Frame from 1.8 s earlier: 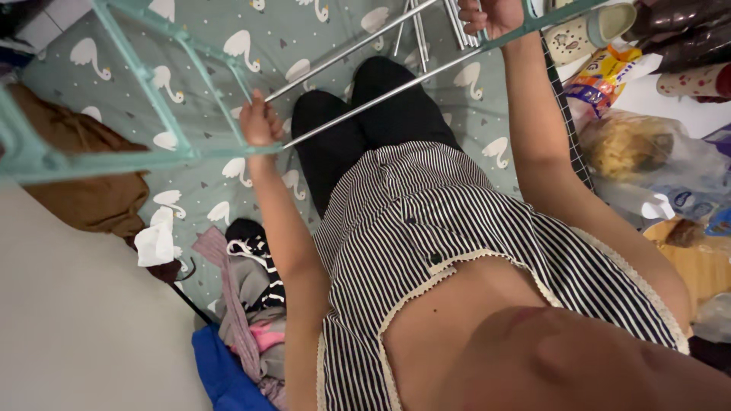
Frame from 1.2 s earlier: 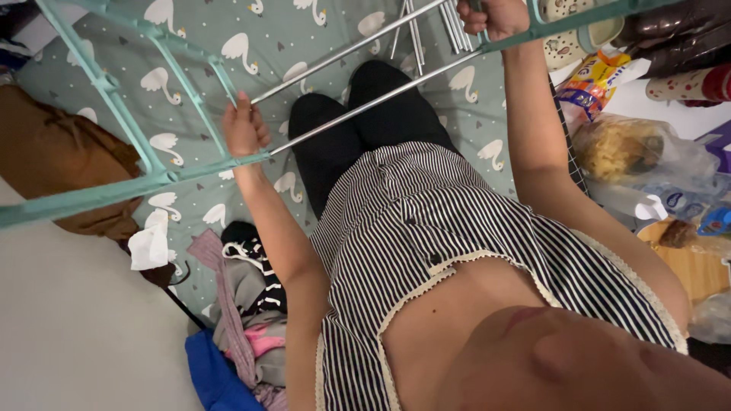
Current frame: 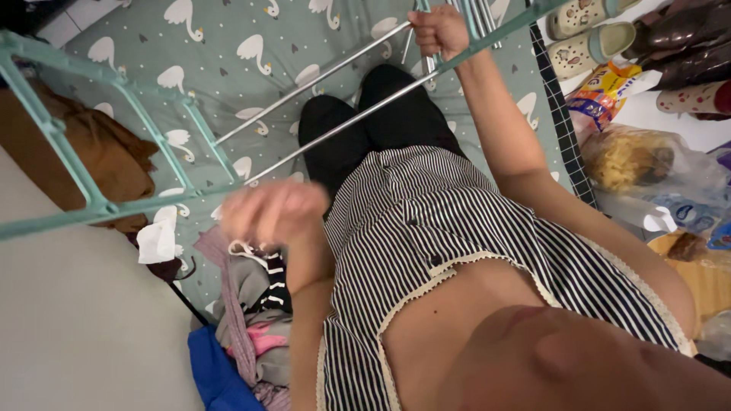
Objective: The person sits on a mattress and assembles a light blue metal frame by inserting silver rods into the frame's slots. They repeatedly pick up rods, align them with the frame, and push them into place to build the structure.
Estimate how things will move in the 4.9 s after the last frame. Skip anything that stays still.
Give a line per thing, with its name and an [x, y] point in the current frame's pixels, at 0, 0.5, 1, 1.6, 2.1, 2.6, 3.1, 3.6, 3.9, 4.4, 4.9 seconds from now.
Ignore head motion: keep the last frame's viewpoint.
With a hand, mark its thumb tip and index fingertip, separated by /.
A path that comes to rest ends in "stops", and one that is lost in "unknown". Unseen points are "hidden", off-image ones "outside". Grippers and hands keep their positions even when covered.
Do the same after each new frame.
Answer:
light blue rack frame with silver crossbars: [329, 100] [323, 116] [318, 122] [318, 126] [317, 126] [320, 128] stops
left hand: [298, 167]/[274, 153] [390, 30]/[385, 33] [393, 36]/[390, 36] [391, 38]/[388, 38] [394, 39]/[392, 38] [392, 34]/[386, 39] [395, 34]/[387, 42] [394, 33]/[390, 41] [398, 34]/[389, 43] [398, 37]/[391, 44] [392, 37]/[391, 43]
right hand: [413, 13]/[433, 27] [397, 19]/[411, 34] [408, 7]/[395, 28] [406, 8]/[393, 30] [406, 7]/[396, 26] [413, 6]/[393, 16] [416, 2]/[391, 11] [417, 5]/[391, 14] stops

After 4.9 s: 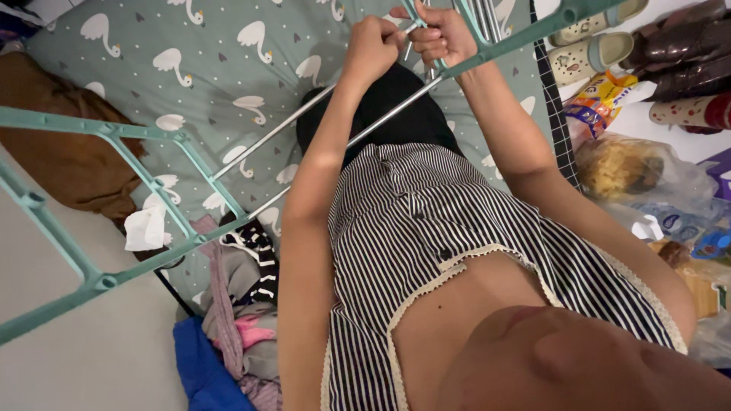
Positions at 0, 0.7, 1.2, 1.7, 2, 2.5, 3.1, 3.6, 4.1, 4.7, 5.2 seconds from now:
light blue rack frame with silver crossbars: [326, 126] [321, 126] [319, 119] [318, 119] [327, 119] [325, 121] [328, 117] [320, 108] [313, 89] [383, 12] [329, 15]
left hand: [400, 35]/[398, 41] [416, 37]/[409, 51] [416, 35]/[415, 36] [419, 47]/[414, 44] [432, 41]/[426, 54] [430, 41]/[423, 53] [430, 38]/[421, 49] [418, 35]/[410, 43] [418, 35]/[400, 47] [324, 28]/[340, 9] [235, 12]/[261, 30]
right hand: [422, 1]/[398, 14] outside/[416, 29] outside/[412, 33] outside/[421, 37] outside/[439, 27] outside/[437, 29] outside/[435, 33] outside/[428, 27] [416, 10]/[416, 26] outside/[430, 6] [358, 110]/[361, 79]

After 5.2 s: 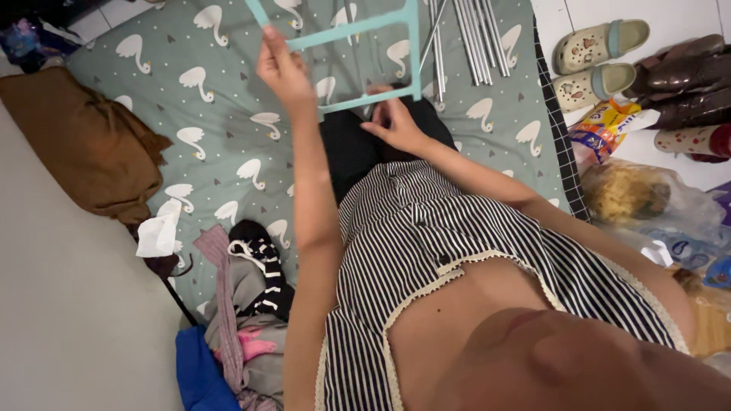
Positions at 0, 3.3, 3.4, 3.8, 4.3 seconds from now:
light blue rack frame with silver crossbars: [348, 40] [318, 29] [323, 27] [331, 19] [339, 16]
silver metal rod: [433, 32] [433, 32] [433, 32] [433, 32] [473, 34]
left hand: [266, 33]/[287, 50] [244, 84]/[239, 76] [246, 84]/[240, 77] [247, 94]/[244, 86] [273, 93]/[258, 90]
right hand: [370, 127]/[374, 99] outside outside [453, 4]/[465, 6] [459, 38]/[479, 13]

